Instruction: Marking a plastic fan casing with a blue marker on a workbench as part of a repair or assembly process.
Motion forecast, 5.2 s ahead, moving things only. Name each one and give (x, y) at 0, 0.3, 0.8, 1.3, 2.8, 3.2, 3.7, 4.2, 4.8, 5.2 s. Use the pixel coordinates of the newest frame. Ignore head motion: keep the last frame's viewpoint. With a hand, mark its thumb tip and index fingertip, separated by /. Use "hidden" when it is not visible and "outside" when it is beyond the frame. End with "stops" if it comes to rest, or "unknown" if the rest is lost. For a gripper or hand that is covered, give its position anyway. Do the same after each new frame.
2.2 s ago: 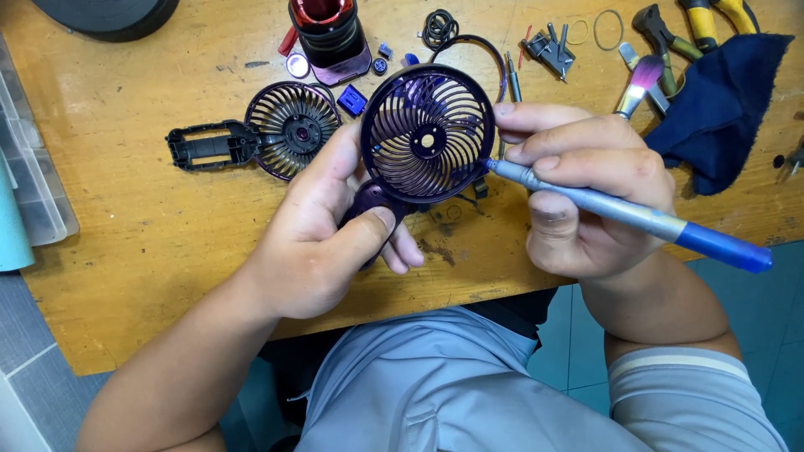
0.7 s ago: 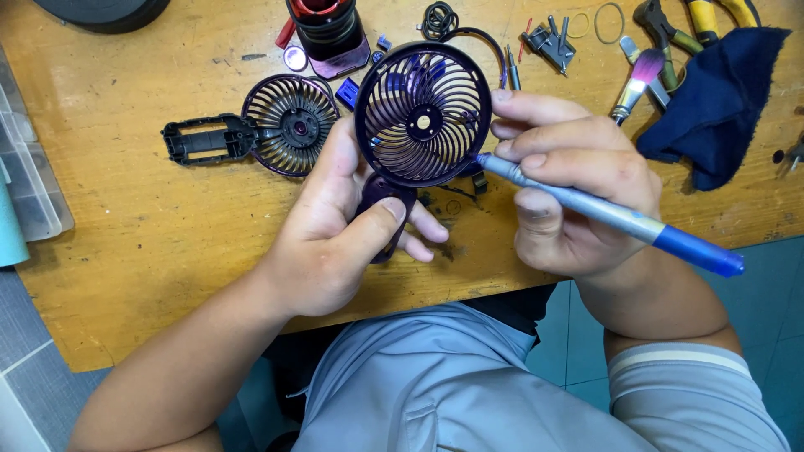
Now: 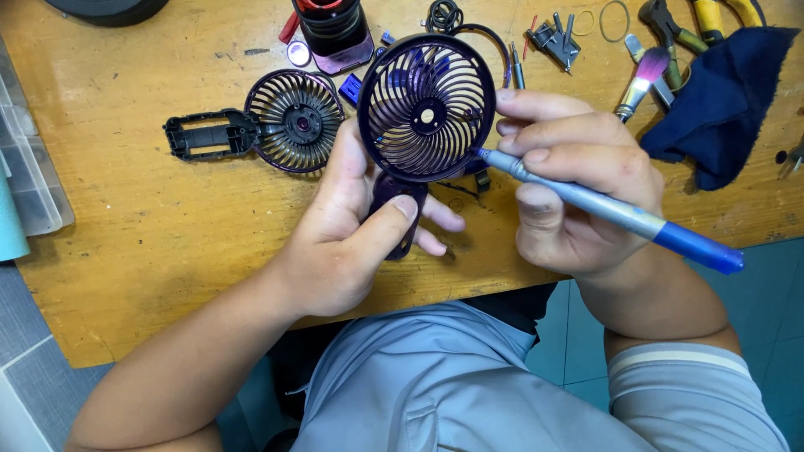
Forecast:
blue and silver marker: (612, 208) (622, 209) (621, 207) (609, 204) (596, 208) (573, 215) (581, 215) (561, 227) (547, 230) (528, 233)
left hand: (417, 200)/(405, 118) (421, 202)/(396, 108) (415, 198)/(411, 125) (428, 198)/(405, 103) (430, 204)/(421, 127) (433, 201)/(421, 124) (436, 203)/(423, 131) (436, 203)/(422, 133) (437, 204)/(421, 125) (437, 207)/(420, 136)
right hand: (530, 192)/(536, 159) (541, 192)/(543, 156) (540, 197)/(537, 160) (535, 192)/(536, 160) (523, 196)/(529, 162) (502, 208)/(505, 172) (512, 206)/(517, 172) (492, 213)/(502, 180) (483, 226)/(482, 188) (469, 234)/(463, 191)

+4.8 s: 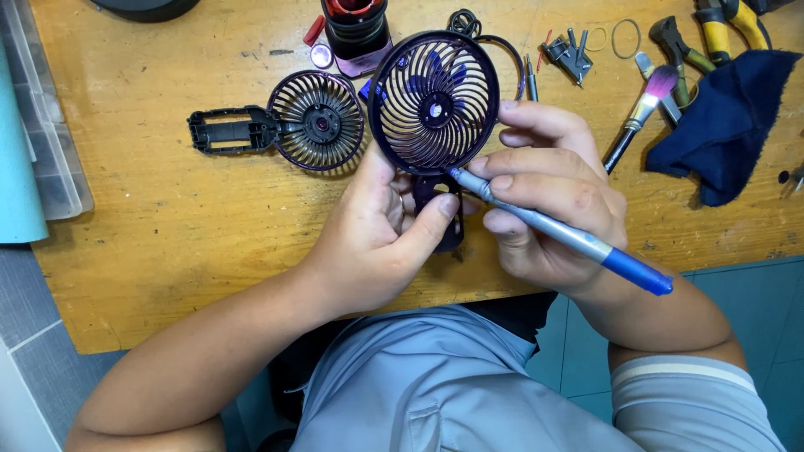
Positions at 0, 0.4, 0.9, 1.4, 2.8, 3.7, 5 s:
dark purple fan casing with spiral grille: (435, 123) (433, 127) (434, 124) (483, 165) (479, 166) (473, 177) (472, 169)
blue and silver marker: (560, 231) (541, 233) (538, 230) (573, 225) (556, 227) (549, 248) (549, 251)
left hand: (450, 204)/(438, 127) (450, 207)/(436, 138) (449, 205)/(438, 145) (454, 230)/(462, 197) (444, 230)/(441, 206) (432, 234)/(449, 200) (429, 221)/(442, 195)
right hand: (497, 225)/(497, 189) (483, 233)/(479, 192) (481, 231)/(477, 193) (510, 214)/(514, 183) (497, 213)/(490, 187) (485, 235)/(472, 214) (484, 245)/(472, 221)

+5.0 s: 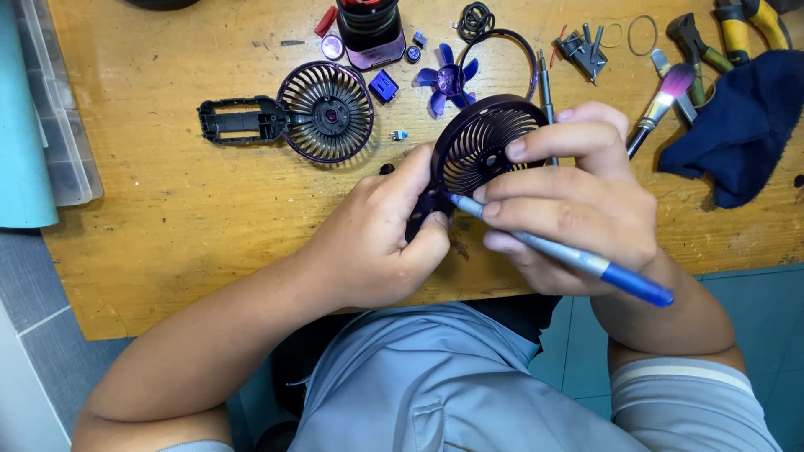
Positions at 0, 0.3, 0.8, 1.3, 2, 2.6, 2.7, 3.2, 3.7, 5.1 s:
dark purple fan casing with spiral grille: (482, 164) (482, 152) (480, 150) (475, 131) (469, 127) (481, 130) (477, 128) (477, 125) (474, 128) (479, 164)
blue and silver marker: (560, 249) (574, 219) (586, 195) (576, 197) (586, 180) (577, 185) (582, 181) (586, 180) (599, 176) (598, 188)
left hand: (437, 216)/(451, 190) (438, 207)/(442, 184) (426, 205)/(457, 132) (428, 196)/(444, 128) (425, 190)/(439, 136) (436, 193)/(452, 138) (435, 192)/(447, 139) (436, 190)/(449, 145) (437, 195)/(444, 167) (442, 214)/(443, 211)
right hand: (493, 241)/(481, 216) (487, 220)/(517, 188) (503, 197)/(517, 174) (503, 179)/(516, 170) (521, 153)/(535, 147) (518, 163)/(530, 153) (522, 156)/(533, 144) (523, 150)/(540, 144) (539, 141)/(557, 131) (533, 160)/(546, 140)

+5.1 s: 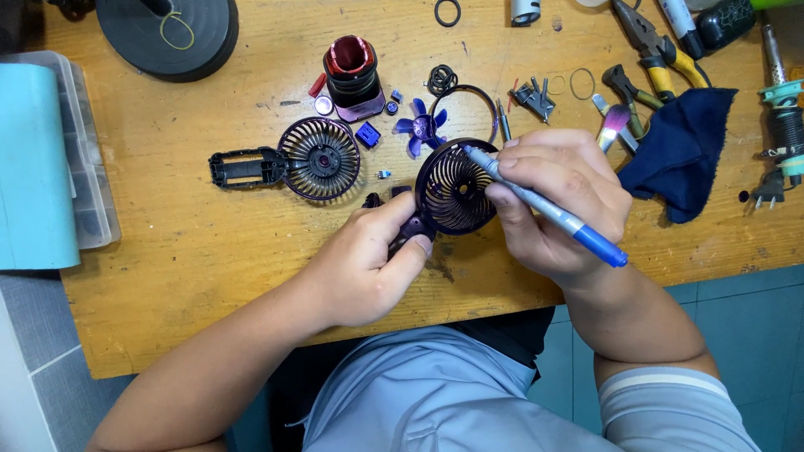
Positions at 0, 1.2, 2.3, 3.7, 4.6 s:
dark purple fan casing with spiral grille: (452, 193) (456, 202) (446, 176) (433, 161) (431, 165)
blue and silver marker: (545, 206) (565, 204) (493, 262) (503, 268) (590, 198)
left hand: (423, 238)/(424, 236) (422, 245)/(413, 245) (416, 225)/(412, 227) (412, 218)/(425, 190) (407, 218)/(422, 199)
right hand: (491, 186)/(500, 170) (503, 183)/(508, 173) (446, 246)/(449, 225) (449, 259)/(460, 225) (521, 186)/(522, 175)

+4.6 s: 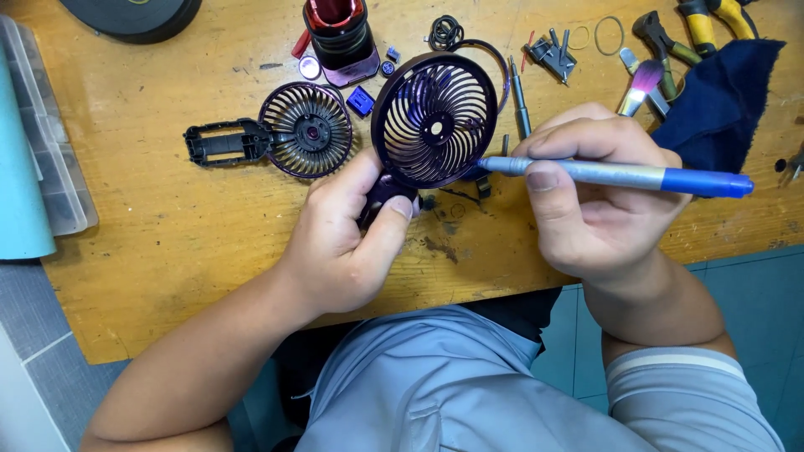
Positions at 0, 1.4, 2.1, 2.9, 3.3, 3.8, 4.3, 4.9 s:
dark purple fan casing with spiral grille: (430, 136) (457, 181) (455, 172) stops
blue and silver marker: (616, 175) (585, 190) (550, 208) (534, 215) (529, 223) (536, 220) stops
left hand: (403, 198)/(420, 176) (418, 229)/(408, 233) (418, 222)/(416, 223) (417, 222)/(413, 225) (416, 222)/(411, 222) (402, 210)/(423, 213) stops
right hand: (534, 160)/(536, 147) (513, 170)/(518, 149) (486, 200)/(492, 167) (472, 212)/(476, 182) (469, 222)/(465, 195) stops

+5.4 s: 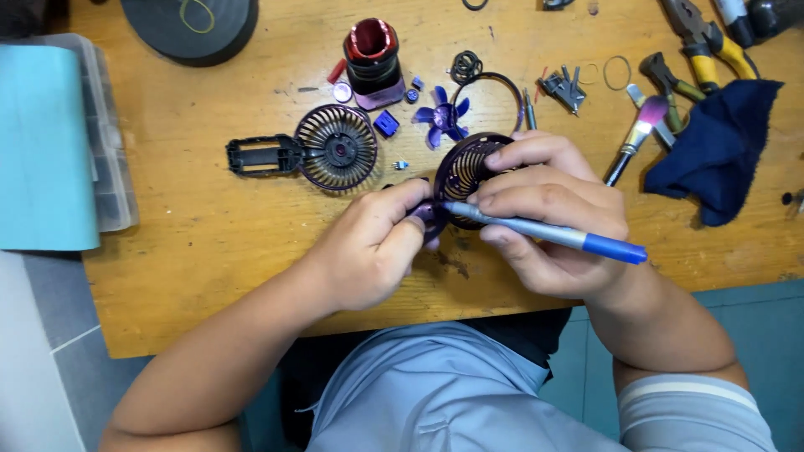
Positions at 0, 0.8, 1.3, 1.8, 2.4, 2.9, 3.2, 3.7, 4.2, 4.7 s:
dark purple fan casing with spiral grille: (472, 186) (475, 188) (473, 186) (473, 189) (448, 129) (435, 135) (434, 137) (437, 139) (436, 139) (444, 144)
blue and silver marker: (545, 231) (563, 236) (565, 232) (567, 229) (628, 218) (592, 222) (571, 236) (586, 222) (591, 219) (617, 210)
left hand: (417, 218)/(444, 226) (417, 219)/(454, 219) (415, 217)/(444, 230) (422, 214)/(435, 236) (414, 179)/(441, 152) (439, 208)/(450, 164) (439, 208)/(450, 171) (444, 210)/(456, 167) (440, 211)/(453, 171) (441, 217)/(456, 181)
right hand: (486, 233)/(481, 210) (498, 234)/(492, 220) (499, 229)/(495, 214) (506, 229)/(501, 224) (572, 208)/(570, 185) (546, 220)/(543, 193) (521, 230)/(520, 200) (536, 205)/(535, 186) (540, 205)/(539, 184) (562, 187)/(559, 174)

